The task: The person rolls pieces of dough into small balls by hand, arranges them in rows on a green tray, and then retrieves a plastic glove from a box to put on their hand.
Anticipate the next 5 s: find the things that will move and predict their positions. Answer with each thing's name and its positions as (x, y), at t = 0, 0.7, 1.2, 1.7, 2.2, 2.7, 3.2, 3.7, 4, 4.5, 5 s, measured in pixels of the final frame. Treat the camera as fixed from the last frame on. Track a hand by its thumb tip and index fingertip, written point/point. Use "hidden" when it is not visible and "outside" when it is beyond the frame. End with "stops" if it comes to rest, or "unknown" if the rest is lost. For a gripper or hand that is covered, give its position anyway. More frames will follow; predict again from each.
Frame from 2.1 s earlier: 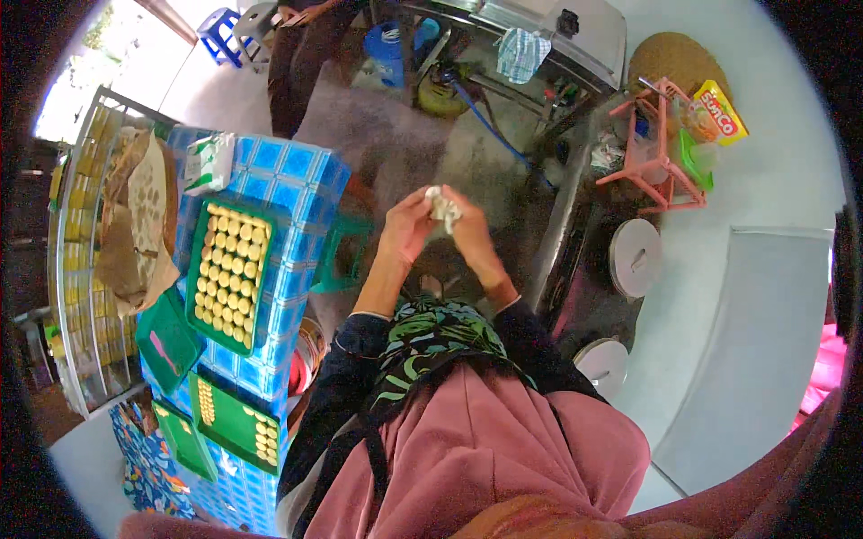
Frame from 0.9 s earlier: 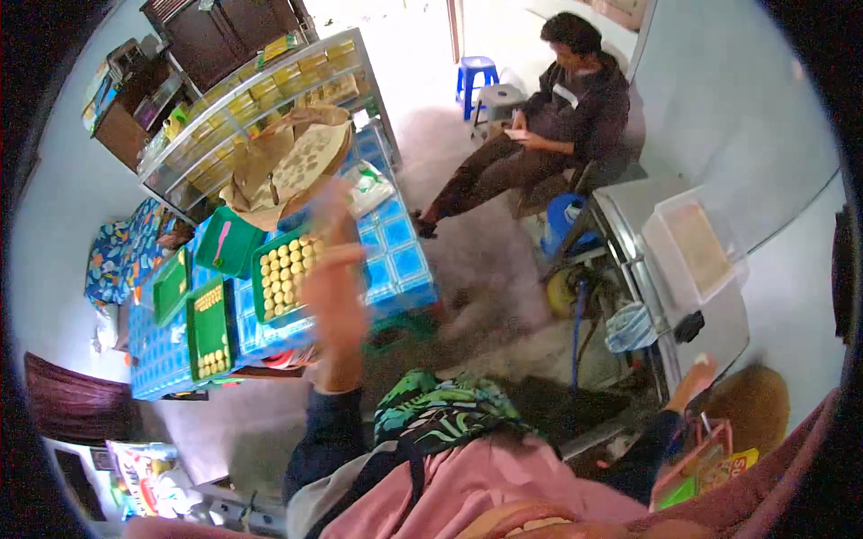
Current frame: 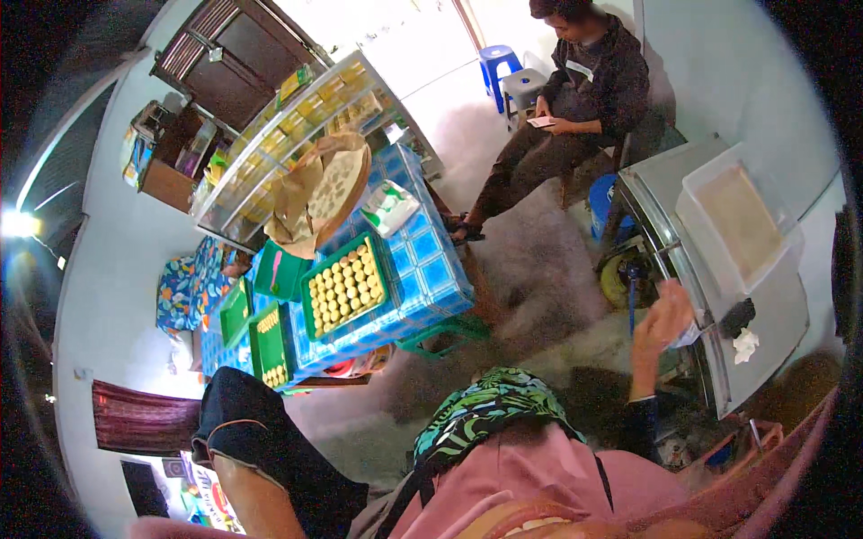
left hand: (321, 444)/(324, 433) (341, 437)/(345, 427) (328, 451)/(333, 440) (274, 461)/(278, 447) (391, 416)/(402, 412) (361, 432)/(369, 438) (327, 411)/(342, 412) (295, 396)/(307, 390) (290, 404)/(303, 406) (283, 403)/(289, 407) (262, 378)/(255, 380)
right hand: (660, 301)/(666, 282) (540, 335)/(535, 327) (522, 340)/(518, 334) (459, 391)/(463, 389) (427, 395)/(440, 391) (436, 360)/(447, 355) (380, 385)/(390, 386) (353, 350)/(361, 343) (309, 358)/(312, 356) (294, 318)/(296, 314) (299, 315)/(303, 317)

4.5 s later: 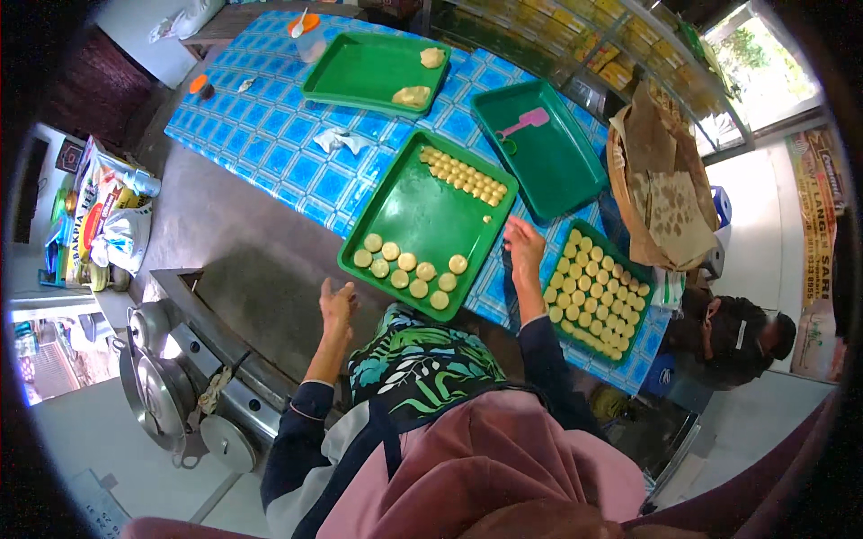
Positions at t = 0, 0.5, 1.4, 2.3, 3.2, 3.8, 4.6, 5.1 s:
round metal pan lid: hidden hidden hidden (333, 520) (333, 520) (309, 501) (316, 501) (324, 506)
left hand: (353, 286)/(338, 278) (365, 236)/(336, 215) (302, 334)/(314, 338) (329, 337)/(331, 330) (357, 316)/(366, 315) (436, 381)/(436, 375) (473, 412)/(472, 409) (439, 395)/(441, 386)
right hand: (509, 225)/(509, 217) (524, 236)/(518, 237) (317, 349)/(315, 353) (352, 369)/(353, 369) (343, 464)/(343, 462) (304, 497)/(296, 493) (313, 504)/(303, 498) (351, 521)/(344, 519)

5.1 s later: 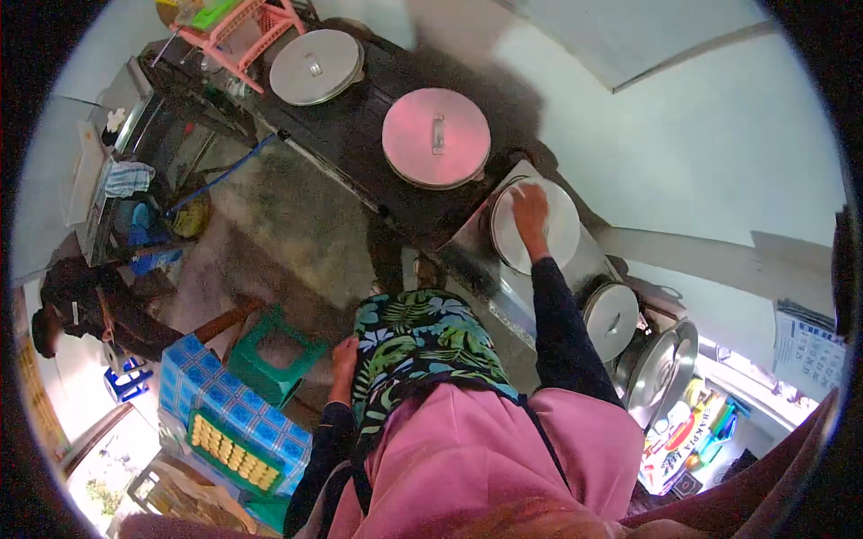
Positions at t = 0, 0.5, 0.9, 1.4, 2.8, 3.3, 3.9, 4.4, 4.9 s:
round metal pan lid: (436, 137) (477, 140) (593, 273) (599, 326) hidden hidden (577, 297) stops
left hand: (358, 338)/(356, 338) (307, 310)/(314, 316) (258, 281)/(268, 280) (331, 265)/(333, 268) (252, 303)/(256, 309) (224, 259)/(223, 258) (262, 267)/(272, 261) (361, 284)/(368, 278) (288, 239)/(282, 237)
right hand: (510, 190)/(520, 189) (481, 146)/(494, 148) (597, 276)/(601, 285) (586, 310)/(590, 314) (220, 100)/(219, 99) (185, 38)/(188, 36) (165, 362)/(173, 363) (229, 503)/(235, 506) (310, 530)/(317, 535)

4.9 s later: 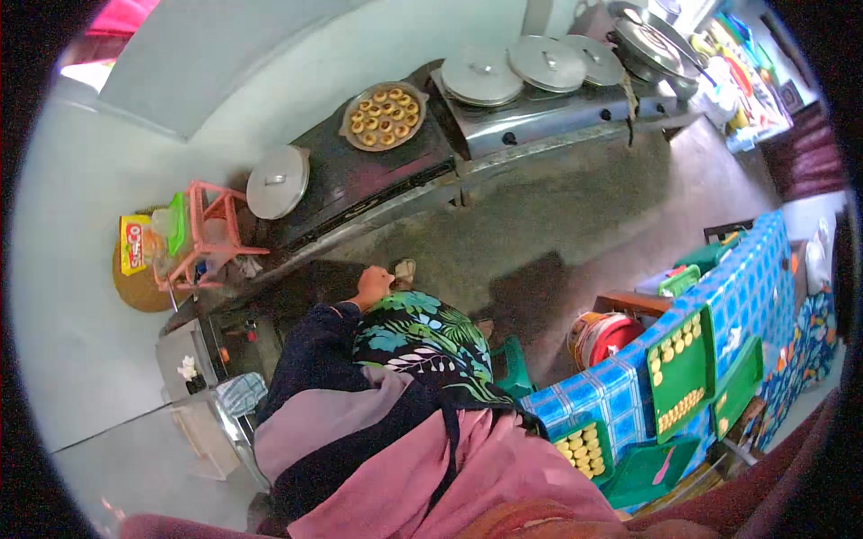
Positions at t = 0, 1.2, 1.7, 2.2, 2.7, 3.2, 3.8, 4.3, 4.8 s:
small metal spatula with wooden handle: hidden (481, 225) (575, 337) (444, 400) (474, 455) (474, 499) (529, 478) (512, 485) (512, 485)
left hand: (395, 276)/(391, 285) (371, 239)/(372, 238) (461, 261)/(460, 261) (462, 263)/(459, 261) (511, 319)/(509, 316) (515, 409)/(518, 400) (512, 408)/(515, 399) (625, 275)/(614, 273) (742, 193)/(730, 195)
right hand: (673, 443)/(681, 440) (465, 238)/(460, 238) (544, 338)/(547, 337) (442, 386)/(440, 373) (485, 440)/(489, 427) (485, 487)/(484, 483) (517, 480)/(516, 481) (619, 402)/(622, 405) (683, 265)/(682, 266)

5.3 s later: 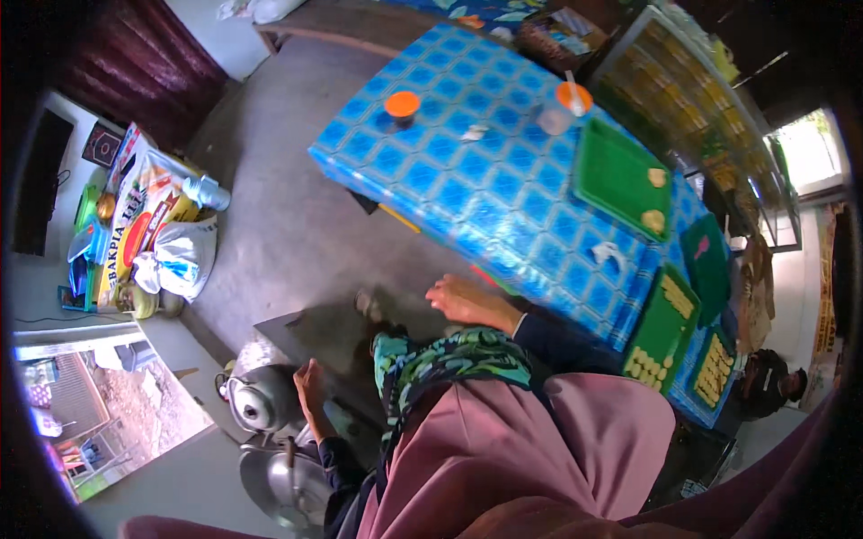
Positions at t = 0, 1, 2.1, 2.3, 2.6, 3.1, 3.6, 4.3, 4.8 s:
pale grey plastic packet: hidden hidden (578, 40) (578, 40) (578, 40) (584, 46) (559, 33) (568, 14) (568, 14)
left hand: (312, 361)/(317, 366) (270, 93)/(271, 99) (507, 26)/(503, 27) (532, 31)/(529, 34) (557, 37)/(557, 38) (578, 63)/(589, 60) (565, 57)/(564, 57) (572, 59)/(583, 51) (574, 46)/(579, 45)
right hand: (434, 306)/(434, 301) (309, 126)/(313, 129) (508, 83)/(519, 87) (505, 90)/(520, 98) (502, 84)/(515, 98) stops

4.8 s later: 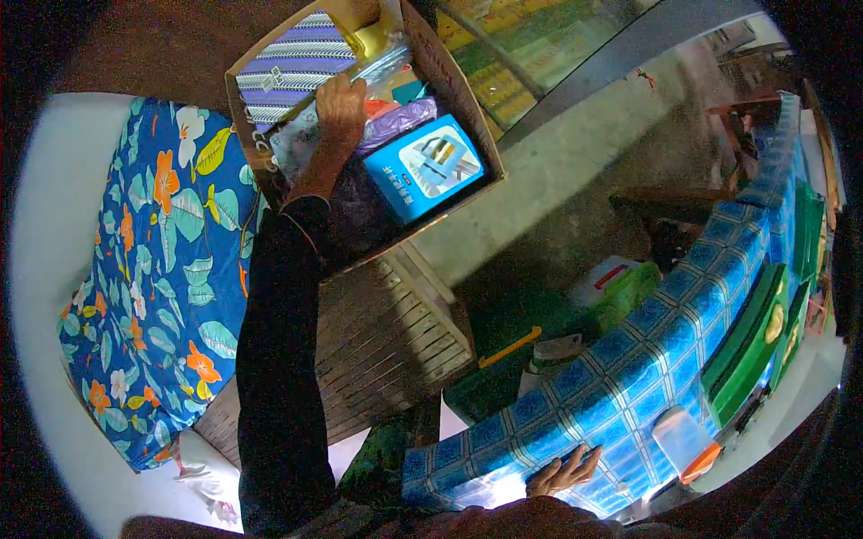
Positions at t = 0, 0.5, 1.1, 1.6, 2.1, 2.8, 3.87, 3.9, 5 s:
yellow plastic packet: (368, 43) (371, 62) (371, 62) (371, 62) (371, 62) (371, 62) (371, 62) (371, 62) hidden
light blue product box: (426, 167) (426, 167) (338, 165) (344, 149) (344, 149) (313, 120) (332, 112) stops
purple plastic packet: (399, 121) (399, 121) (399, 121) (430, 139) (425, 136) (412, 105) (399, 140) stops
blue and yellow Aquaglove box: hidden hidden hidden hidden hidden (377, 198) (380, 191) (377, 193) (520, 519)
left hand: (360, 90)/(359, 74) (397, 104)/(390, 86) (358, 151)/(365, 130) (416, 182)/(424, 161) (407, 211)/(423, 181) (389, 136)/(381, 124) (354, 196)/(354, 182) (348, 194)/(348, 178) (453, 524)/(467, 504)

